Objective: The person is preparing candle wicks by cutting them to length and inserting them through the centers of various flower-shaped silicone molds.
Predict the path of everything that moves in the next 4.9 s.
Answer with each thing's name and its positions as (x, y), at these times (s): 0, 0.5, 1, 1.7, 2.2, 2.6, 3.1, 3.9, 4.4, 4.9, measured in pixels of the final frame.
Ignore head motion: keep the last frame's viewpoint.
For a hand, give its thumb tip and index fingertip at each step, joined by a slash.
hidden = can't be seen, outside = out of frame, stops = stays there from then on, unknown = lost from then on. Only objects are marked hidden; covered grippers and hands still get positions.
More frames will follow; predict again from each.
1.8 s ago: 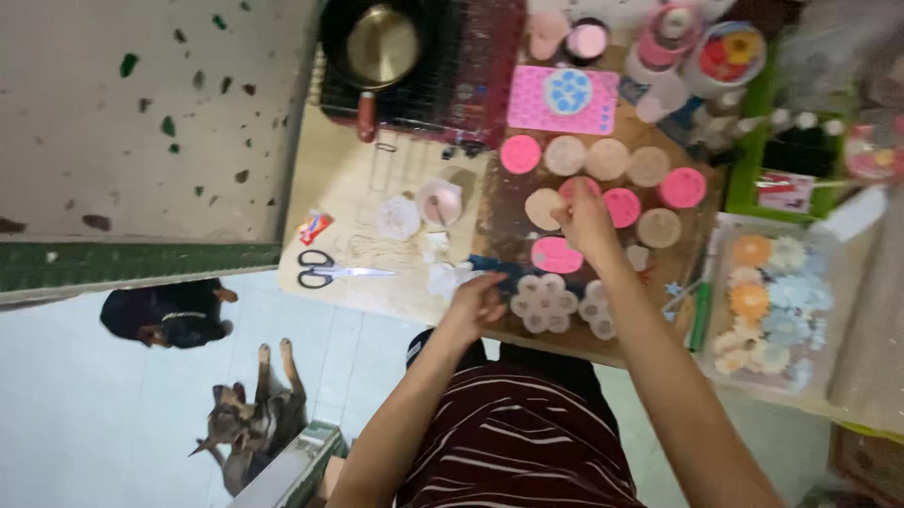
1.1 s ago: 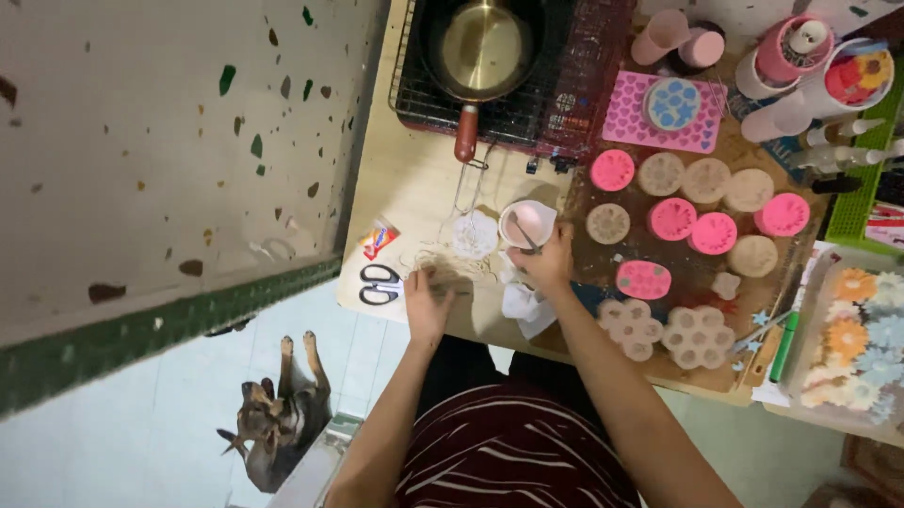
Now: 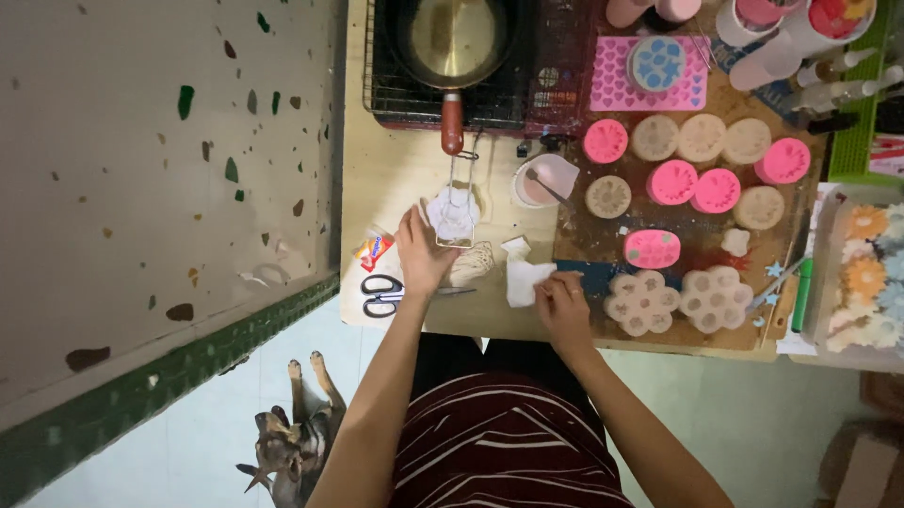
black-handled scissors: (401, 295) (401, 295) (401, 295) (452, 301) (593, 344) (605, 379) (575, 358) (536, 346) (531, 340) (531, 339)
white tissue sheet: (527, 281) (512, 264) (517, 249) (546, 248) stops
strand of cream wick string: hidden hidden hidden hidden hidden hidden (454, 271) (468, 279) stops
left hand: (457, 250)/(413, 205) (439, 290)/(419, 260) (448, 266)/(437, 243) (448, 272)/(433, 248) (585, 324)/(594, 336) (607, 304)/(624, 330) (465, 298)/(456, 280) (464, 286)/(467, 282) stops
right hand: (535, 289)/(542, 286) (521, 270)/(516, 252) (528, 254)/(527, 233) (479, 306)/(477, 299) (623, 312)/(610, 304) (613, 385)/(587, 381) (565, 367)/(568, 350) (540, 348)/(536, 345) (530, 340)/(534, 347) (528, 346)/(526, 339)

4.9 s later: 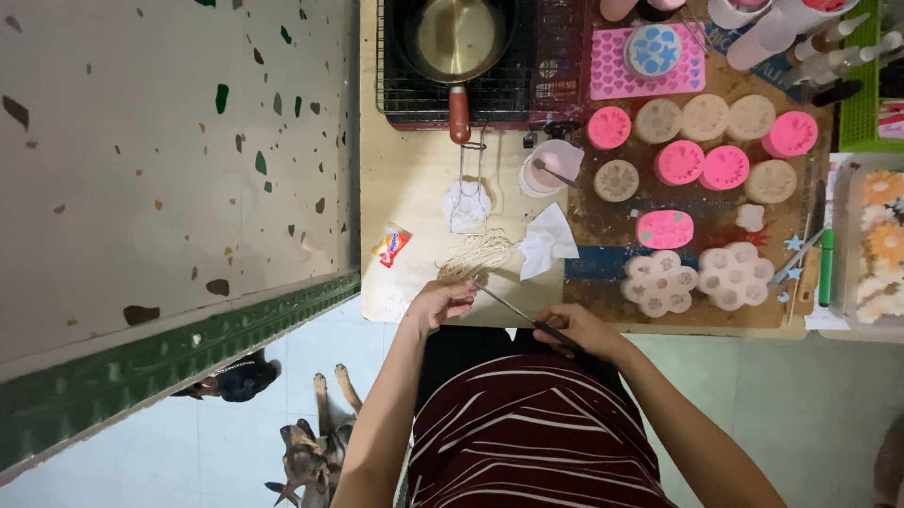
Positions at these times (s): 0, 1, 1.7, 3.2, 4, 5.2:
black-handled scissors: (534, 322) (549, 325) (611, 325) (539, 297) (552, 299) (550, 298)
strand of cream wick string: (475, 284) (480, 282) hidden (450, 283) (469, 270) (508, 248)
left hand: (468, 282)/(472, 286) (476, 288)/(478, 287) (517, 303)/(511, 300) (459, 293)/(448, 297) (462, 271)/(464, 265) (506, 256)/(508, 256)
right hand: (536, 335)/(534, 330) (553, 342)/(556, 338) (635, 340)/(603, 334) (544, 300)/(546, 313) (559, 300)/(554, 316) (548, 308)/(546, 307)

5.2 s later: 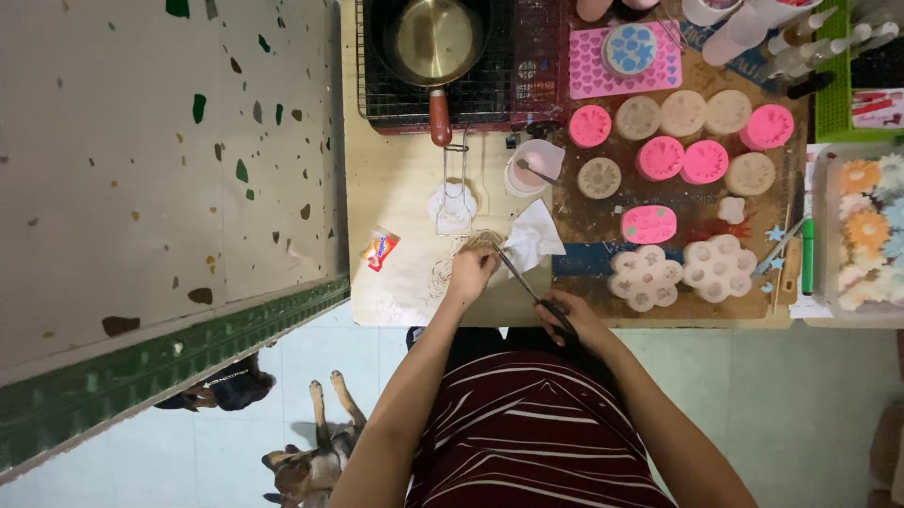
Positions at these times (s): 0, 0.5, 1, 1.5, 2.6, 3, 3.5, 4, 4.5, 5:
black-handled scissors: (538, 299) (551, 301) (556, 305) (596, 316) (614, 321) stops
strand of cream wick string: (496, 251) (502, 249) (509, 247) (572, 252) (588, 256) (590, 255) (588, 259) stops
left hand: (494, 259)/(496, 259) (486, 256)/(497, 248) (507, 253)/(510, 245) (568, 256)/(566, 255) (588, 252)/(586, 254) (585, 255)/(584, 244) (584, 260)/(584, 264) (580, 263)/(574, 268) (582, 262)/(575, 266) (578, 258)/(583, 255)
right hand: (537, 310)/(535, 309) (546, 315)/(552, 308) (551, 326)/(561, 310) (587, 340)/(603, 321) (602, 329)/(611, 326) (601, 334)/(605, 326) (602, 334)/(609, 325) (595, 339)/(606, 329) (596, 335)/(601, 324) (603, 336)/(605, 327)

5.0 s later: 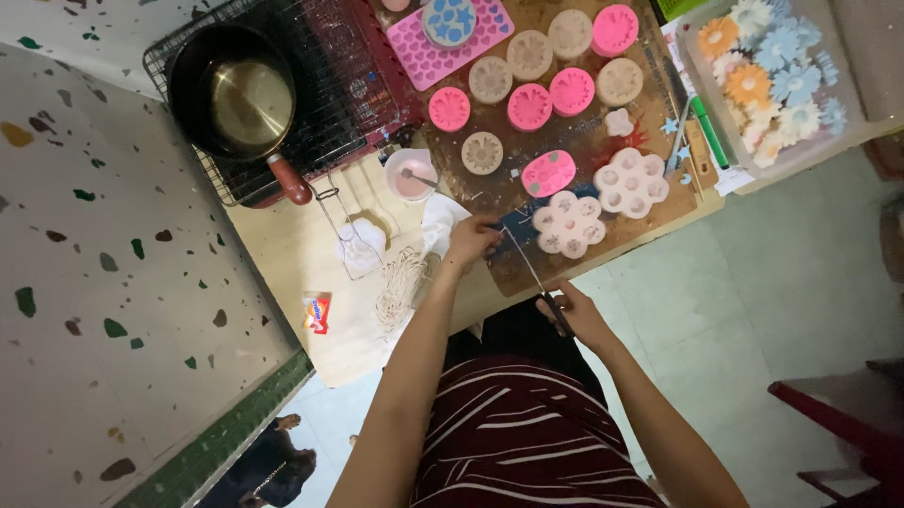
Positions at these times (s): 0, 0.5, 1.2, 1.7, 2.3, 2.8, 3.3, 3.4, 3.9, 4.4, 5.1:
black-handled scissors: (542, 289) (545, 289) (536, 292) (532, 288) (507, 251) (540, 284) stops
strand of cream wick string: (501, 230) (501, 236) (500, 234) (501, 230) (467, 226) (496, 226) stops
left hand: (497, 233)/(502, 227) (495, 236)/(497, 240) (497, 236)/(499, 240) (496, 235)/(498, 237) (466, 227)/(467, 228) (490, 232)/(489, 217) (497, 229)/(499, 233) (498, 232)/(501, 234) (496, 234)/(495, 238) (494, 225)/(495, 226) (495, 234)/(495, 239)
right hand: (537, 303)/(540, 291) (537, 306)/(544, 291) (531, 306)/(531, 295) (526, 301)/(532, 293) (523, 239)/(496, 258) (539, 299)/(535, 290) (532, 300)/(534, 288) stops

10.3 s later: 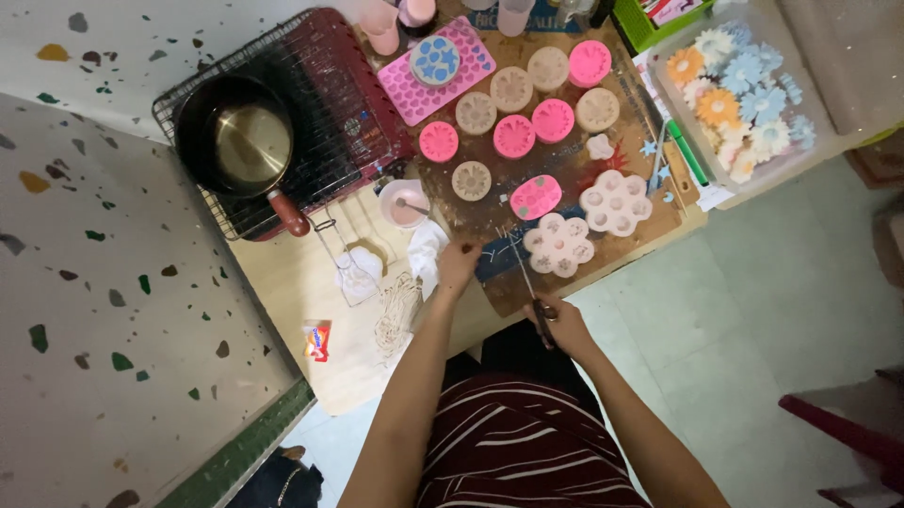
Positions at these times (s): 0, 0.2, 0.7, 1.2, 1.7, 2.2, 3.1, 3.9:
black-handled scissors: (534, 299) (532, 310) (521, 304) (450, 282) (446, 279) (446, 279) (469, 294) (522, 305)
strand of cream wick string: (483, 253) (464, 252) (452, 260) (430, 252) (423, 263) (430, 258) (435, 256) (480, 245)
left hand: (481, 250)/(481, 248) (460, 243)/(456, 239) (448, 253)/(418, 214) (435, 256)/(420, 235) (423, 270)/(422, 259) (428, 261)/(431, 256) (433, 255)/(427, 235) (478, 248)/(470, 233)
right hand: (526, 311)/(530, 295) (527, 325)/(527, 320) (527, 323)/(528, 313) (456, 298)/(466, 292) (420, 184)/(423, 179) (501, 239)/(506, 237) (487, 314)/(486, 318) (521, 326)/(533, 331)

